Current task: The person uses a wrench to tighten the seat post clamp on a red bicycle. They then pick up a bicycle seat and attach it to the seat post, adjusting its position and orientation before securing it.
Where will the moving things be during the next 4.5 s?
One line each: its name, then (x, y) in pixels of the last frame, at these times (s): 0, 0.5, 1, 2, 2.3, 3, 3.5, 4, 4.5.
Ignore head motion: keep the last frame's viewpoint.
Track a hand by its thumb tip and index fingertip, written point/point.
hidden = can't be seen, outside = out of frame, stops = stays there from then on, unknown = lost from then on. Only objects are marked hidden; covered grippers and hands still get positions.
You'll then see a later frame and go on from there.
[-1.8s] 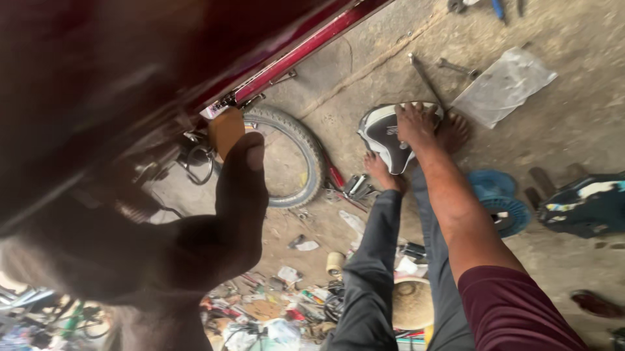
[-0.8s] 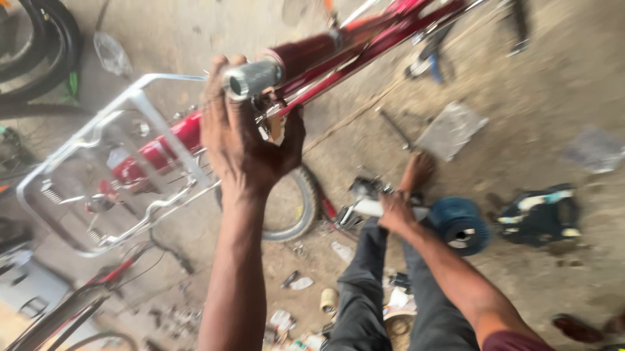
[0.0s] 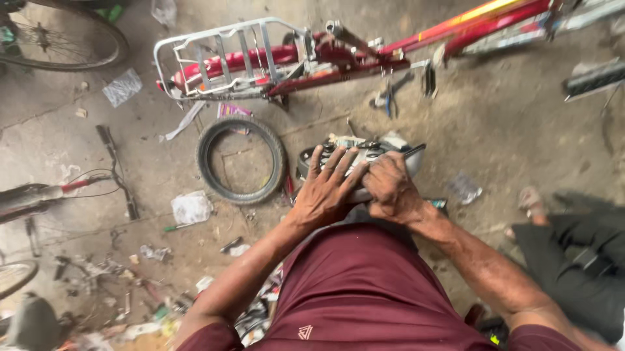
black and grey bicycle seat: (356, 168) (310, 143) (317, 3) outside outside outside (234, 8) (247, 40) (244, 57)
left hand: (353, 202)/(360, 162) (289, 167)/(280, 140) (284, 68)/(302, 71) (282, 52)/(291, 57) (300, 54)/(299, 58) (295, 60)/(309, 55) (338, 55)/(350, 53) (332, 57)/(343, 55) (268, 114)/(279, 107)
right hand: (371, 196)/(368, 180) (391, 116)/(398, 89) (361, 79)/(355, 70) (357, 62)/(354, 56) (360, 51)/(357, 50) (342, 36)/outside (360, 44)/(357, 1) (349, 46)/outside (345, 80)/(315, 8)

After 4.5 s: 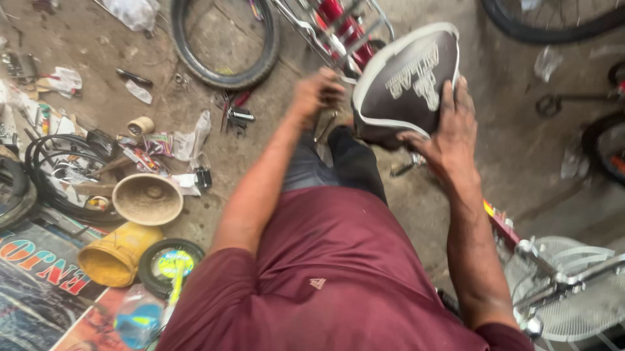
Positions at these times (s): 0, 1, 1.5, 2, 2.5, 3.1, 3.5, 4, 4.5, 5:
black and grey bicycle seat: (408, 86) (467, 87) (435, 84) (380, 62) hidden hidden hidden (327, 319) stops
silver wrench: (327, 127) (327, 127) (327, 127) (327, 127) (332, 126) (335, 125) (301, 175) (242, 181) (214, 216) (170, 235)
left hand: (325, 72)/(336, 78) (182, 135)/(189, 139) (258, 124)/(253, 118) (354, 104)/(362, 95) (345, 74)/(349, 63) (255, 169)/(256, 168) (271, 177)/(271, 174) (233, 190)/(238, 179) (215, 239)/(220, 233) (167, 253)/(177, 248)
right hand: (400, 138)/(450, 83) (467, 98)/(461, 103) (449, 83)/(468, 85) unknown

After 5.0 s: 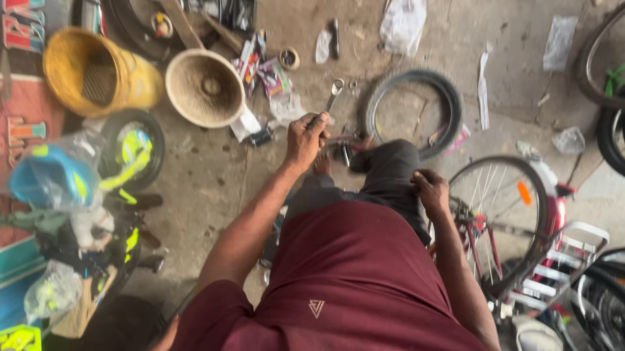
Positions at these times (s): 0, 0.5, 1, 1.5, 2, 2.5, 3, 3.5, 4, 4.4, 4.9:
silver wrench: (327, 107) (362, 114) (336, 89) (362, 101) (368, 119) (319, 101) (275, 158) (230, 216) (367, 224) (370, 207) (365, 172)
long silver combination wrench: hidden hidden hidden outside outside outside (324, 96) (207, 141) (344, 195) (311, 169) (316, 206)
left hand: (325, 118)/(329, 126) (358, 121)/(357, 116) (329, 89)/(331, 75) (361, 108)/(362, 115) (353, 143)/(356, 142) (325, 101)/(327, 96) (296, 121)/(295, 126) (255, 204)/(249, 198) (372, 207)/(364, 210) (370, 203)/(366, 203) (365, 185)/(362, 180)
right hand: (417, 174)/(414, 172) (387, 96)/(384, 92) (379, 99)/(374, 105) (378, 91)/(377, 90) outside (351, 44)/(346, 37) (340, 120)/(332, 118) (225, 137)/(221, 130) (339, 188)/(344, 191) (308, 175)/(310, 175) (306, 209)/(313, 206)

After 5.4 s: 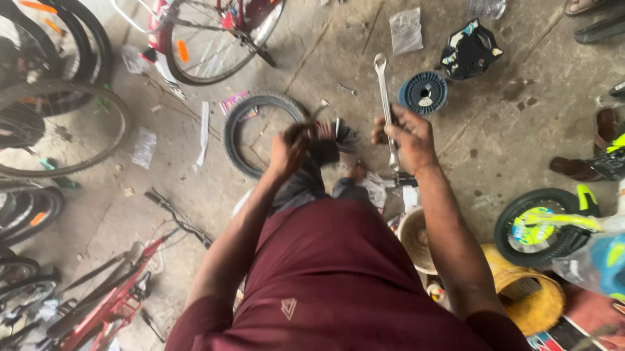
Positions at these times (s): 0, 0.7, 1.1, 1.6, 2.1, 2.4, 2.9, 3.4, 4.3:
silver wrench: (312, 119) outside hidden hidden hidden hidden hidden hidden hidden
long silver combination wrench: (387, 112) (398, 10) outside outside hidden hidden hidden hidden hidden
left hand: (304, 134)/(307, 127) (314, 1)/outside outside outside outside outside outside outside outside
right hand: (387, 129)/(383, 112) (397, 18)/(393, 10) outside outside outside outside outside outside outside

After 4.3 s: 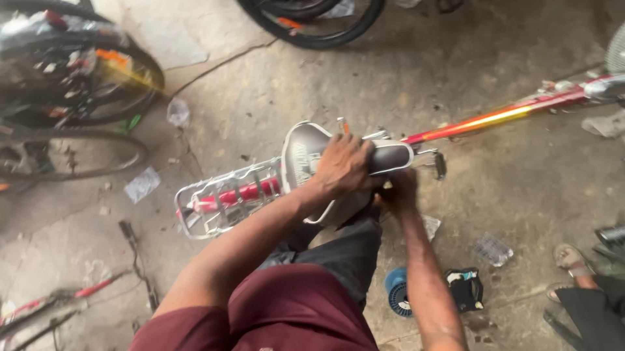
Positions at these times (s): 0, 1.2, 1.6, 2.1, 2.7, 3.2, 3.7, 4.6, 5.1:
black and grey bicycle seat: (337, 168) (336, 156) (333, 156) (329, 164) (328, 169) (327, 164) (323, 143) (336, 141) (331, 129)
left hand: (383, 182)/(368, 146) (382, 178)/(368, 140) (376, 169)/(361, 135) (376, 173)/(358, 139) (379, 176)/(361, 144) (378, 169)/(361, 133) (375, 147)/(355, 115) (308, 156)/(302, 150) (311, 146)/(295, 139)
right hand: (372, 173)/(378, 152) (351, 186)/(360, 173) (370, 181)/(377, 168) (367, 182)/(375, 175) (333, 185)/(339, 177) (368, 179)/(370, 172) (370, 168)/(379, 167) (386, 168)/(394, 170) (378, 162)/(379, 156)

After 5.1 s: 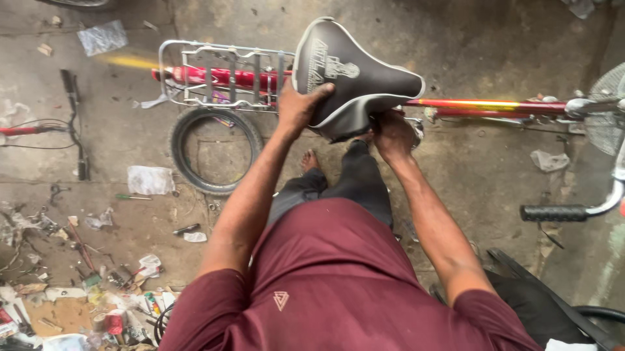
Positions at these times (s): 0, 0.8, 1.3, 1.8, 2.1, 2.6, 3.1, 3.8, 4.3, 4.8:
left hand: (336, 91)/(319, 77) (333, 91)/(315, 84) (333, 93)/(314, 82) (331, 93)/(309, 81) (328, 86)/(311, 76) (332, 94)/(311, 80) (331, 89)/(308, 80) (328, 96)/(307, 89) stops
right hand: (376, 124)/(377, 119) (374, 117)/(378, 112) (347, 125)/(349, 123) (362, 121)/(365, 118) (362, 122)/(364, 117) (367, 118)/(378, 108) (380, 119)/(381, 112) (372, 130)/(376, 127) (361, 127)/(362, 121) (371, 121)/(377, 115)

